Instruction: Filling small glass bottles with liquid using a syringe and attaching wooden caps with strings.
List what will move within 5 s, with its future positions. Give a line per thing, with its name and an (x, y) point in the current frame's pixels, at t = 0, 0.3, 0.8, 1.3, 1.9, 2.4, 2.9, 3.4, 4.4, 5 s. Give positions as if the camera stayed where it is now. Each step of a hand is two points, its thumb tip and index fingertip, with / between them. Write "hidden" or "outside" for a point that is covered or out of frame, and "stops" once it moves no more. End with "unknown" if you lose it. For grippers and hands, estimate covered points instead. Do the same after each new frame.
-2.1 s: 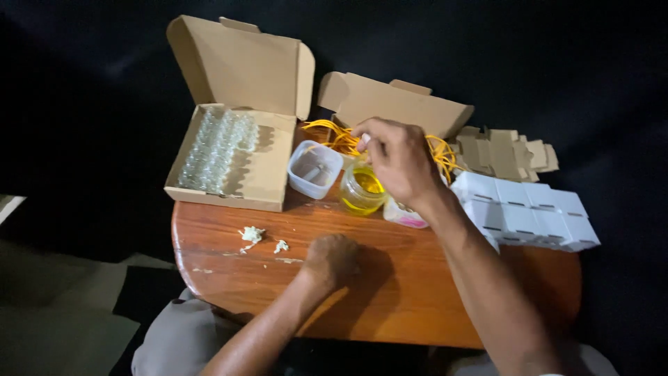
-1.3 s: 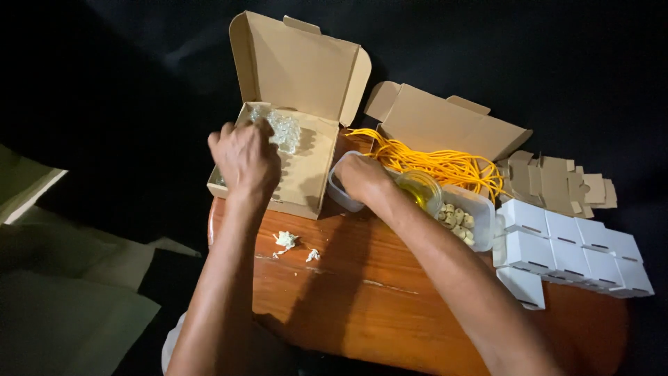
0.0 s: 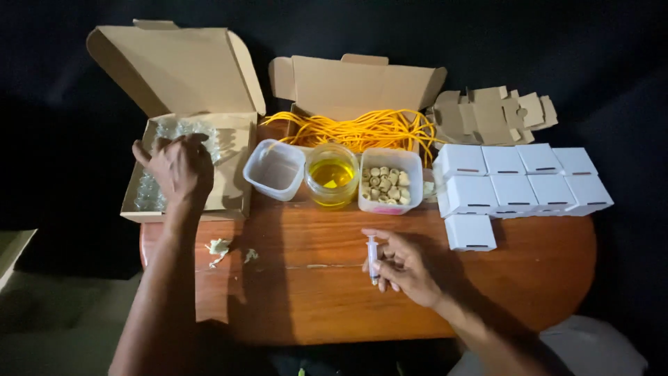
plastic syringe: (373, 259) (372, 259) (374, 262) (402, 249) (393, 258) (406, 246) (323, 189) (277, 185) (219, 181) (219, 181)
small glass bottle: hidden hidden (212, 139) (364, 268) (358, 255) (354, 244) (272, 226) (170, 205) (369, 261) (393, 282)
crumpled white tissue wad: (218, 248) (218, 248) (218, 248) (218, 248) (218, 248) (218, 248) (218, 248) (218, 248) (378, 269) (392, 252)
left hand: (194, 150)/(204, 150) (213, 155)/(212, 144) (220, 133)/(214, 108) (384, 269)/(379, 261) (390, 275)/(385, 264) (366, 243)/(363, 231) (267, 192)/(279, 222) (149, 197)/(157, 174) (371, 248)/(376, 255) (398, 293)/(405, 285)
right hand: (372, 263)/(364, 231) (372, 265)/(367, 231) (376, 257)/(371, 235) (412, 247)/(417, 232) (394, 262)/(399, 247) (412, 248)/(420, 230) (312, 199)/(309, 170) (221, 179)/(203, 170) (381, 274)/(382, 270) (396, 259)/(394, 256)

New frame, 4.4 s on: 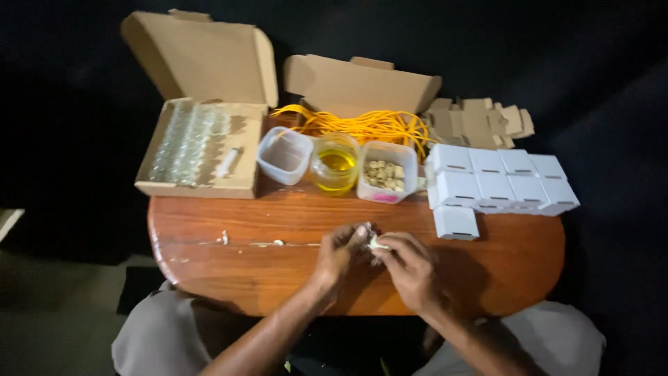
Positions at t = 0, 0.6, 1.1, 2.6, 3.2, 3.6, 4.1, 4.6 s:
small glass bottle: (365, 240) (386, 259) (380, 258) (375, 256) (368, 248) (376, 245) (379, 241) (381, 250)
crumpled white tissue wad: (375, 243) (387, 231) (384, 239) (385, 242) (383, 246) (386, 244) (381, 244) (400, 232)
left hand: (367, 229)/(372, 235) (391, 268)/(397, 262) (378, 252)/(382, 247) (384, 243)/(391, 240) (369, 236)/(373, 231) (383, 242)/(381, 238) (385, 243)/(387, 236) (384, 251)/(387, 245)
right hand: (377, 248)/(378, 244) (390, 237)/(388, 235) (391, 245)/(384, 241) (388, 245)/(388, 241) (384, 247)/(381, 238) (388, 246)/(385, 240) (380, 255)/(378, 252) (404, 238)/(400, 235)

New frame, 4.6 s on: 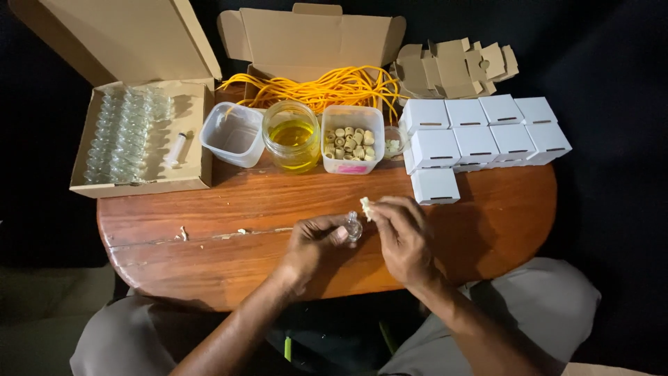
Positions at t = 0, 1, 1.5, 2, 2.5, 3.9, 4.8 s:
plastic syringe: (175, 149) (175, 149) (175, 149) (175, 149) (175, 149) (175, 149) (145, 127)
small glass bottle: (352, 228) (341, 224) (306, 196) (326, 220) (329, 216) hidden hidden
crumpled white tissue wad: (366, 208) (357, 214) (347, 233) (254, 223) (182, 218) stops
left hand: (355, 229)/(358, 222) (337, 218)/(346, 214) (299, 192)/(309, 182) (315, 213)/(333, 199) (321, 211)/(336, 201) (345, 222)/(334, 207) (307, 200)/(321, 187)
right hand: (374, 213)/(369, 210) (369, 216)/(364, 212) (343, 239)/(344, 226) (281, 236)/(281, 226) (221, 229)/(209, 214) (237, 121)/(230, 126) (170, 131)/(164, 126)

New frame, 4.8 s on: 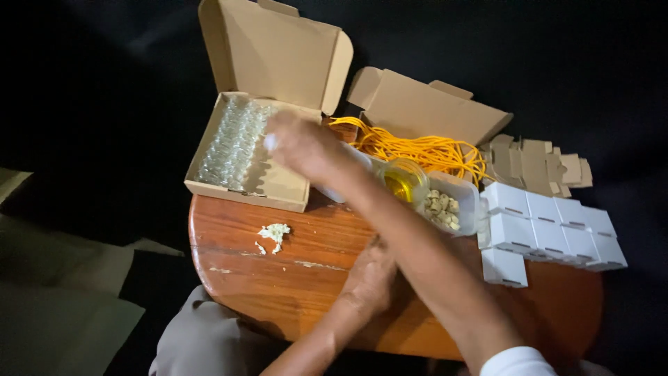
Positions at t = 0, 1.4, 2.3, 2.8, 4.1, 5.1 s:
plastic syringe: (271, 142) hidden hidden hidden (436, 151) (480, 234)
small glass bottle: hidden (410, 248) (410, 248) (410, 248) (410, 248) (425, 275)
left hand: (402, 249)/(413, 239) (383, 189)/(381, 169) (386, 185)/(380, 178) (388, 184)/(382, 178) (407, 174)/(404, 153) (428, 286)/(427, 274)
right hand: (290, 151)/(286, 146) (404, 182)/(402, 186) (414, 167)/(418, 180) (413, 162)/(415, 172) (425, 159)/(429, 147) (488, 227)/(491, 197)

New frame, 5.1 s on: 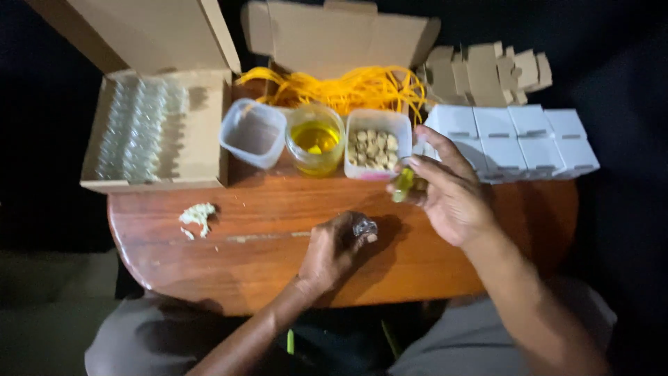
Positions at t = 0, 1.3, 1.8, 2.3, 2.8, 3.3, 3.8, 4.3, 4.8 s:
plastic syringe: (408, 172) (414, 211) (412, 212) (411, 213) (410, 198) stops
small glass bottle: (363, 227) (379, 251) (379, 250) (381, 251) (379, 234) stops
left hand: (371, 237)/(369, 225) (390, 260)/(385, 244) (388, 258)/(381, 244) (392, 259)/(385, 244) (390, 241)/(381, 229) stops
right hand: (414, 163)/(419, 128) (406, 220)/(444, 169) (401, 223)/(436, 172) (402, 223)/(434, 172) (402, 205)/(438, 159) (402, 204)/(438, 159) (401, 205)/(435, 161) stops

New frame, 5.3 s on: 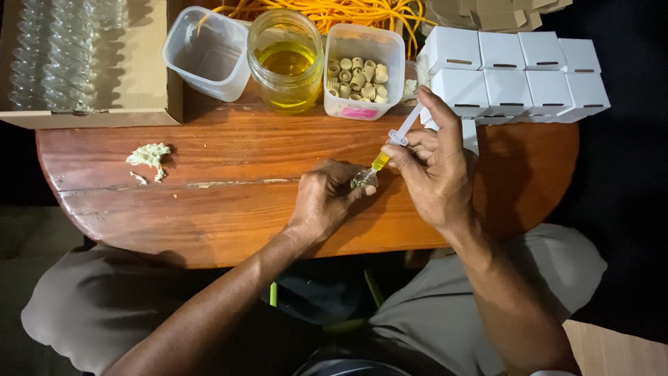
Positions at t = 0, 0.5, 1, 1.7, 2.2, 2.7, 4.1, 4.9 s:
right hand: (390, 146)/(425, 92) (395, 144)/(421, 96) (396, 142)/(419, 98) (395, 143)/(418, 99) (397, 143)/(418, 100) (398, 143)/(420, 101) (396, 145)/(415, 104) (397, 145)/(413, 106)

